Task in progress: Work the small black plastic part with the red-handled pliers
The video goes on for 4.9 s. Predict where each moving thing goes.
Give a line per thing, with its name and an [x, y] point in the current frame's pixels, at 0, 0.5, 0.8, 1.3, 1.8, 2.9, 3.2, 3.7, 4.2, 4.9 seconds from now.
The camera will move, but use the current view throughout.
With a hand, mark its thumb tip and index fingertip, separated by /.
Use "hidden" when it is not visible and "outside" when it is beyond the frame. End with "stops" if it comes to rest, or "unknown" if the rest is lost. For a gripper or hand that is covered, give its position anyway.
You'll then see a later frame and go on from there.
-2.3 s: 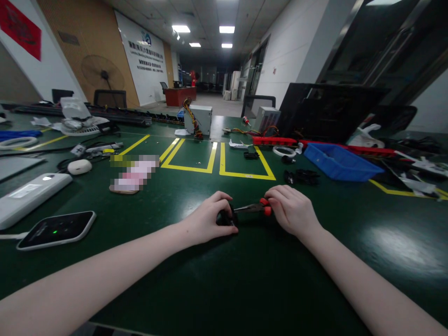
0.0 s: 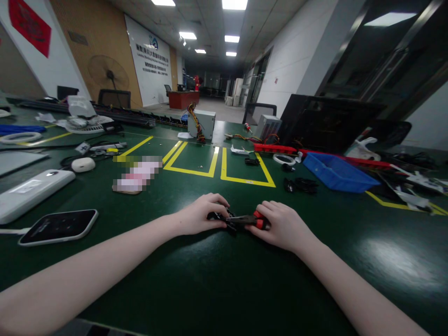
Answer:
right hand: [249, 225]/[260, 222] [245, 224]/[258, 222] [248, 222]/[259, 219] [244, 222]/[256, 221] [249, 222]/[261, 222] [247, 222]/[260, 222] [248, 222]/[260, 221] [249, 219]/[258, 213] [255, 212]/[256, 213] [260, 210]/[254, 206]

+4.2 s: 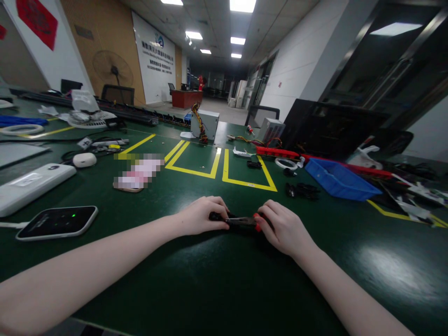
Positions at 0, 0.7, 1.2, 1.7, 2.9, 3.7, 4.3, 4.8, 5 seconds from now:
red-handled needle-nose pliers: [256, 222] [256, 221] [257, 221] [259, 221] [268, 213] [266, 212] [268, 212] [265, 212] [261, 216]
left hand: [228, 228]/[227, 225] [228, 228]/[228, 224] [227, 229]/[230, 223] [228, 229]/[229, 224] [228, 229]/[230, 224] [225, 224]/[233, 206] [232, 234]/[230, 193] [225, 234]/[232, 198] [226, 233]/[232, 201]
right hand: [256, 216]/[258, 217] [262, 214]/[256, 210] [262, 214]/[256, 210] [265, 213]/[259, 210] [268, 208]/[267, 204] [269, 221]/[269, 203] [268, 221]/[275, 205] [264, 220]/[269, 201] [260, 224]/[265, 204]

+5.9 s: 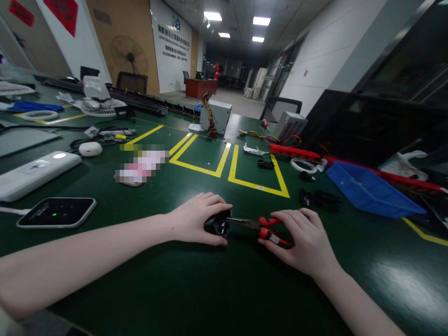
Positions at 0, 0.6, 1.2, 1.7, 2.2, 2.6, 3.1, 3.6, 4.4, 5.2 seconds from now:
left hand: [225, 243]/[236, 207] [226, 243]/[236, 207] [223, 245]/[230, 221] [221, 243]/[227, 224] [220, 242]/[226, 222] [222, 242]/[231, 211] [221, 242]/[230, 220] [221, 242]/[229, 222] [220, 247]/[227, 225] [222, 248]/[229, 227]

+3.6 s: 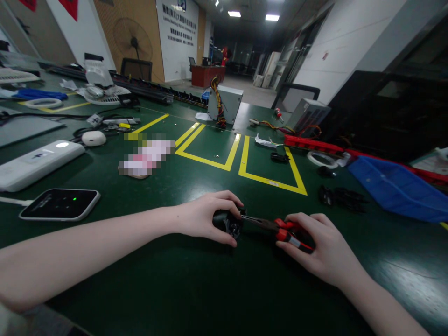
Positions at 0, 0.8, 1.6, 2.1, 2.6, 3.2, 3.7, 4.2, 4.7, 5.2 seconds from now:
small black plastic part: [228, 222] [227, 225] [229, 224] [228, 224] [229, 226] [236, 213] stops
left hand: [233, 244]/[242, 222] [231, 250]/[239, 225] [234, 251]/[241, 227] [234, 251]/[241, 224] [234, 248]/[249, 220] [231, 222]/[248, 217] [236, 220]/[239, 220] [236, 219]/[239, 218] [236, 223]/[243, 220] [236, 224]/[248, 211]

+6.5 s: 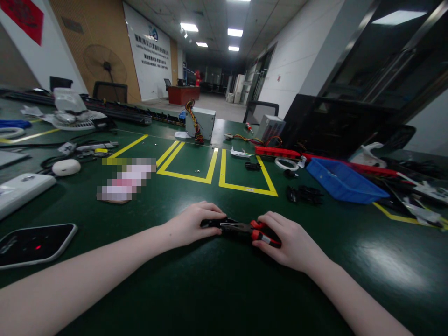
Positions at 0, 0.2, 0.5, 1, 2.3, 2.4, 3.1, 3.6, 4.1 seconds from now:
left hand: [219, 231]/[230, 217] [220, 231]/[230, 218] [220, 232]/[231, 218] [220, 231]/[231, 219] [217, 233]/[226, 230] stops

